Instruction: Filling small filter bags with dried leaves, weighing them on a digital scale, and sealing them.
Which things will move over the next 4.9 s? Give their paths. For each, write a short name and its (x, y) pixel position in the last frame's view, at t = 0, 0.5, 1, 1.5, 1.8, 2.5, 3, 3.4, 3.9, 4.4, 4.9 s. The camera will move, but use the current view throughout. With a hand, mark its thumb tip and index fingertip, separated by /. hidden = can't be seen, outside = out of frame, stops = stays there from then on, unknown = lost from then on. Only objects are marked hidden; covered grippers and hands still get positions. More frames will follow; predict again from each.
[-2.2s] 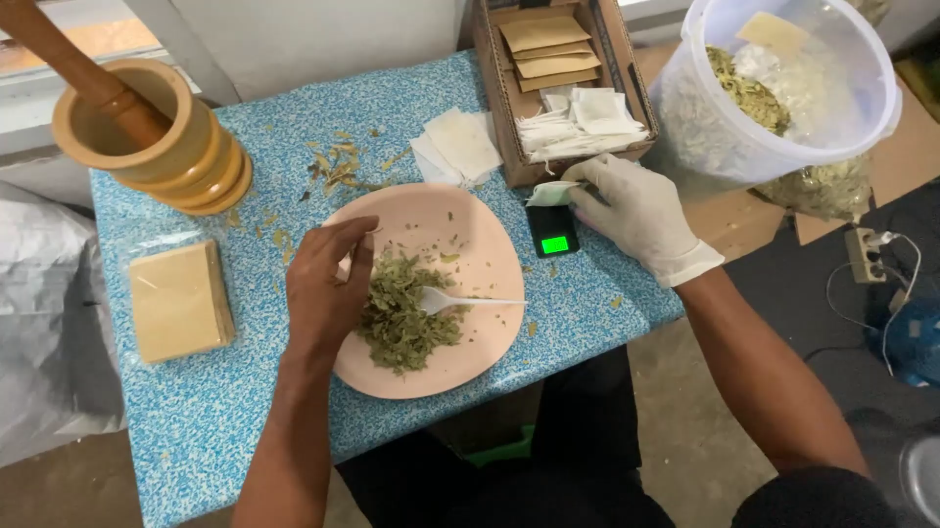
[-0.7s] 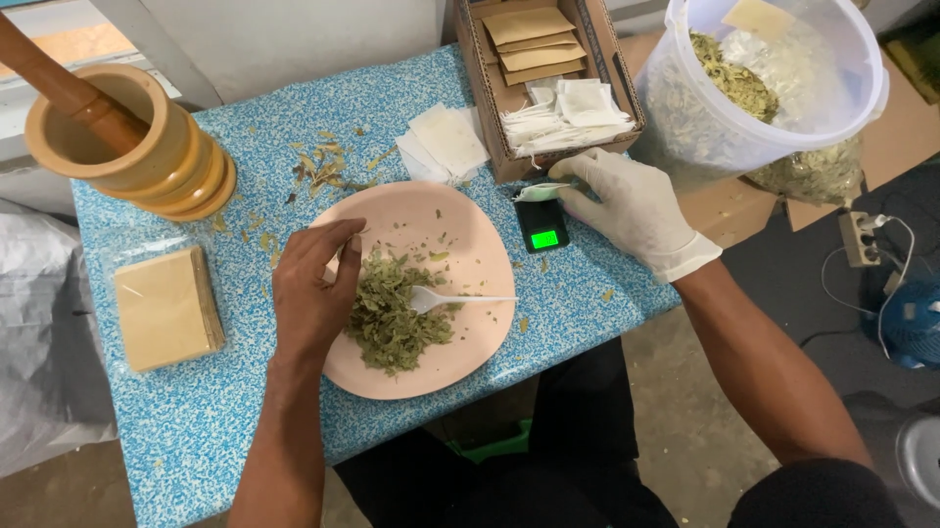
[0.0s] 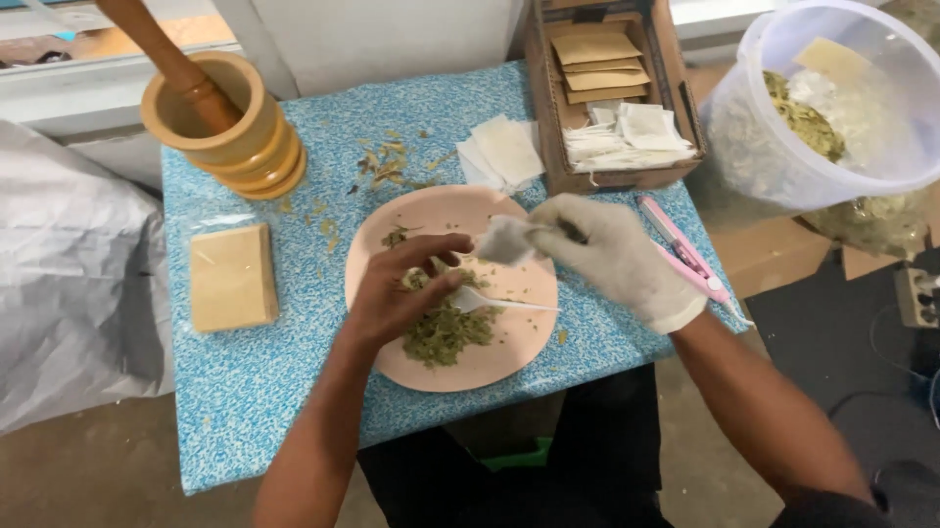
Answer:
white filter bag: (504, 241) (449, 242) (410, 230) (439, 248) (438, 247) (431, 246) (452, 252) (451, 253) (431, 230) (464, 250) (589, 210)
white plastic spoon: (492, 302) (492, 302) (487, 297) (520, 246) (518, 248) (490, 272) (532, 218) (510, 215) (514, 251) (487, 292) (487, 292)
left hand: (464, 273)/(467, 237) (429, 241)/(445, 252) (394, 226)/(412, 201) (416, 243)/(430, 208) (415, 241)/(426, 206) (408, 236)/(424, 207) (428, 245)/(439, 212) (429, 246)/(441, 213) (407, 234)/(409, 198) (445, 249)/(447, 212) (445, 250)/(431, 191)
right hand: (532, 238)/(523, 228) (485, 258)/(476, 229) (513, 305)/(520, 298) (558, 246)/(549, 239) (555, 244)/(546, 235) (511, 267)/(510, 268) (570, 215)/(559, 207) (544, 210)/(536, 205) (553, 255)/(545, 244) (462, 279)/(473, 237) (609, 211)/(609, 195)

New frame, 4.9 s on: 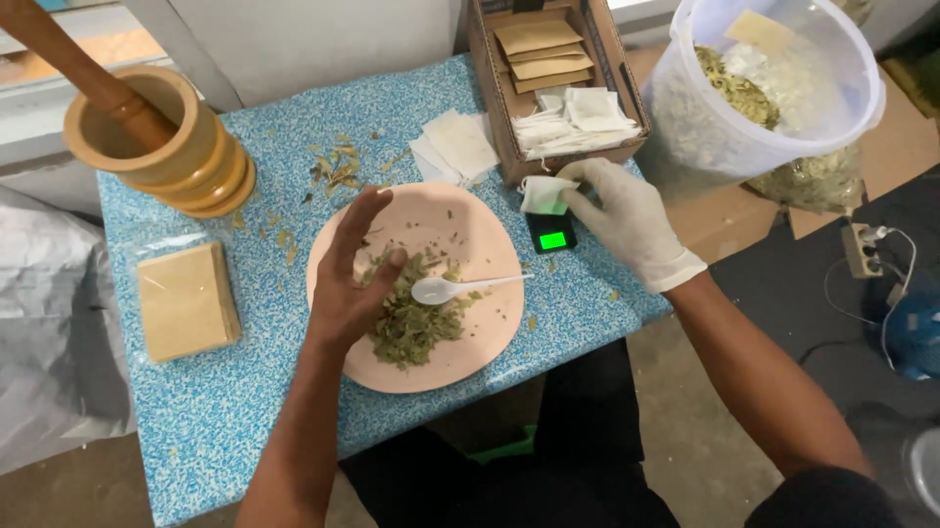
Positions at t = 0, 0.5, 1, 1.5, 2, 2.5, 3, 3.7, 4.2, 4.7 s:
left hand: (402, 248)/(382, 190) (393, 244)/(364, 186) (395, 246)/(376, 196) (396, 244)/(380, 196) (394, 243)/(380, 198) (393, 245)/(382, 199) (396, 246)/(384, 203) (369, 235)/(356, 192) (373, 237)/(362, 194) (375, 240)/(363, 199)

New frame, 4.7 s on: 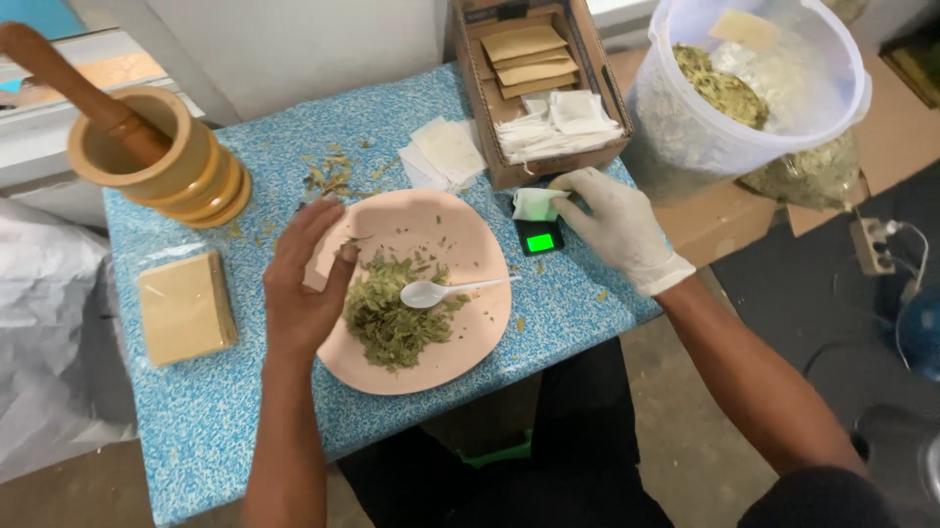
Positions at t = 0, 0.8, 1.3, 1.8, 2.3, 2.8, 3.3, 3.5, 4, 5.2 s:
white filter bag: (536, 204) (385, 320) (397, 347) (438, 319) (407, 296) (407, 296) (447, 305) (460, 310) (464, 319) (468, 320)
pink heat sealer iron: hidden (622, 240) (622, 240) (622, 240) (617, 229) (613, 221) (567, 271) (530, 291) (496, 295) (490, 302)
left hand: (355, 246)/(342, 206) (409, 343)/(373, 298) (399, 362)/(415, 329) (454, 351)/(428, 305) (409, 315)/(397, 292) (410, 316)/(343, 274) (455, 324)/(380, 272) (468, 329)/(404, 273) (472, 329)/(423, 273) (464, 326)/(451, 293)
right hand: (553, 200)/(554, 187) (390, 339)/(384, 304) (463, 346)/(437, 264) (441, 314)/(420, 281) (549, 198)/(552, 143) (591, 237)/(611, 195) (565, 283)/(539, 251) (527, 303)/(499, 276) (490, 306)/(467, 279) (491, 313)/(475, 284)

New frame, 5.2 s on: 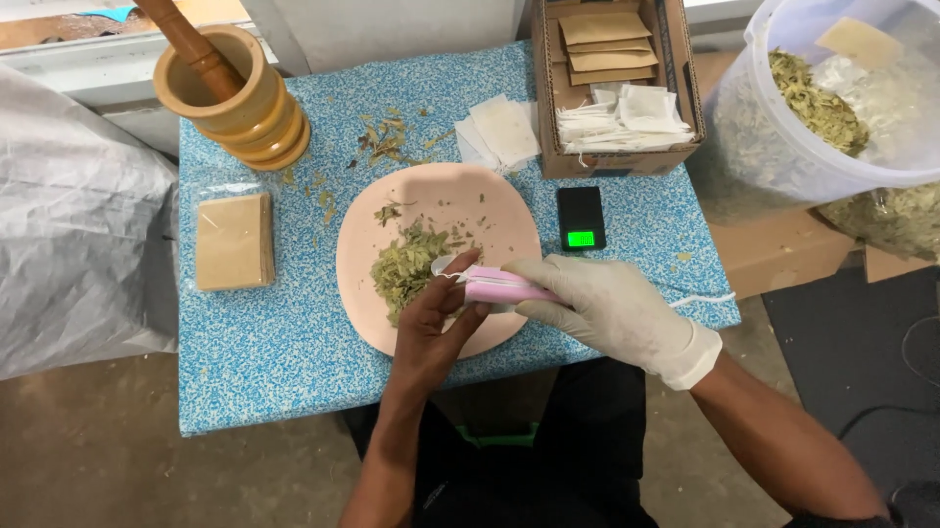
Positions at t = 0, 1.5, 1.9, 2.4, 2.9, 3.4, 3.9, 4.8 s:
white filter bag: (492, 304) hidden (480, 277) (481, 262) (482, 253) (477, 247) (474, 255) (471, 258)
pink heat sealer iron: (517, 289) (503, 275) (507, 266) (507, 256) (509, 241) (512, 239) (492, 241) (487, 231)
left hand: (487, 309)/(480, 274) (476, 279)/(469, 270) (472, 247)/(471, 263) (459, 215)/(464, 216) (435, 217)/(444, 208) (459, 244)/(470, 227) (455, 256)/(468, 238) (461, 247)/(472, 238)
right hand: (515, 301)/(506, 269) (502, 289)/(492, 248) (504, 278)/(492, 244) (504, 277)/(492, 242) (509, 254)/(491, 226) (512, 252)/(497, 222) (492, 253)/(475, 225) (488, 244)/(477, 201)

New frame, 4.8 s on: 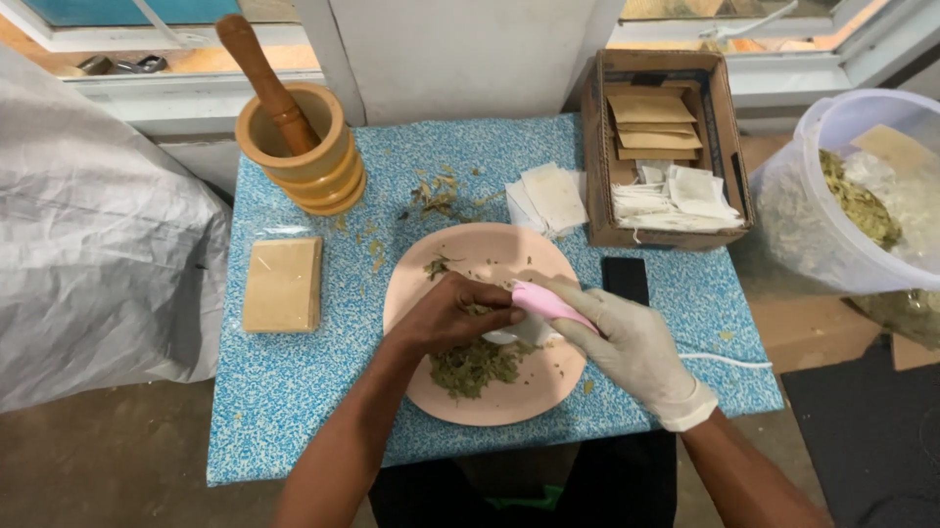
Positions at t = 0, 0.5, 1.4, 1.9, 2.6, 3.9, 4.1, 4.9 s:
white filter bag: (529, 327) (528, 321) (530, 315) (530, 313) (529, 313) (515, 296) stops
pink heat sealer iron: (555, 307) (555, 303) (557, 299) (557, 296) (559, 293) (539, 275) (540, 276) (543, 286)
left hand: (520, 316)/(531, 308) (521, 307)/(530, 306) (514, 302)/(526, 294) (518, 302)/(528, 291) (517, 299)/(528, 289) (506, 283)/(509, 269) stops
right hand: (552, 318)/(542, 274) (557, 323)/(554, 278) (552, 306)/(545, 277) (563, 299)/(550, 277) (546, 298)/(543, 263) (541, 292)/(537, 252) (540, 293)/(535, 251) (541, 303)/(536, 260)

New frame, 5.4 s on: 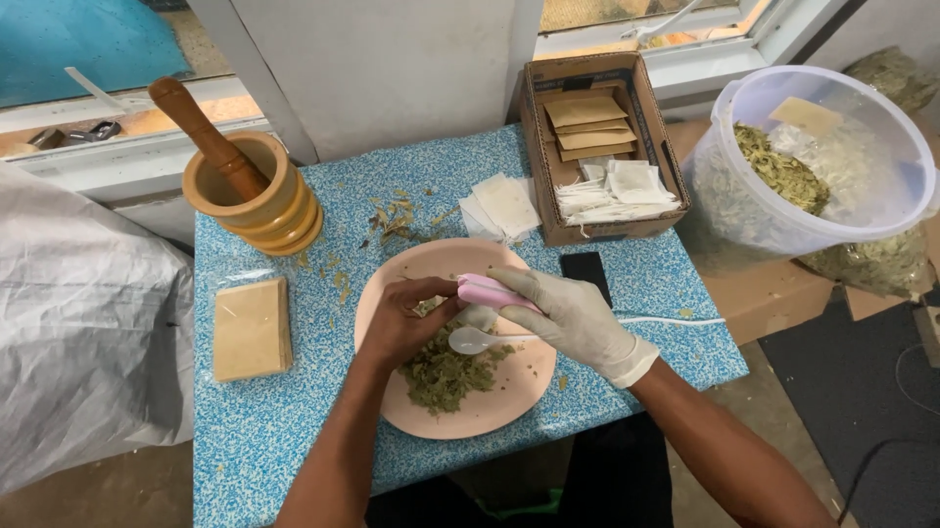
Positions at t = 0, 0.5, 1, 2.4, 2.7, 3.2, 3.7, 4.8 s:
white filter bag: (476, 314) (467, 290) (456, 282) (478, 312) (468, 313) (474, 311) (612, 167) hidden
pink heat sealer iron: (499, 295) (583, 280) (663, 280) (673, 298) stops
left hand: (466, 297)/(470, 286) (447, 284)/(450, 276) (436, 275)/(441, 270) (465, 305)/(469, 291) (465, 301)/(471, 290) (462, 299)/(466, 289) (437, 271)/(448, 267) (392, 271)/(404, 246)
right hand: (503, 310)/(493, 265) (571, 302)/(566, 257) (652, 294)/(664, 262) (466, 314)/(438, 263) (460, 299)/(432, 253) (476, 304)/(458, 264) (626, 172)/(610, 148) (526, 229)/(500, 205)

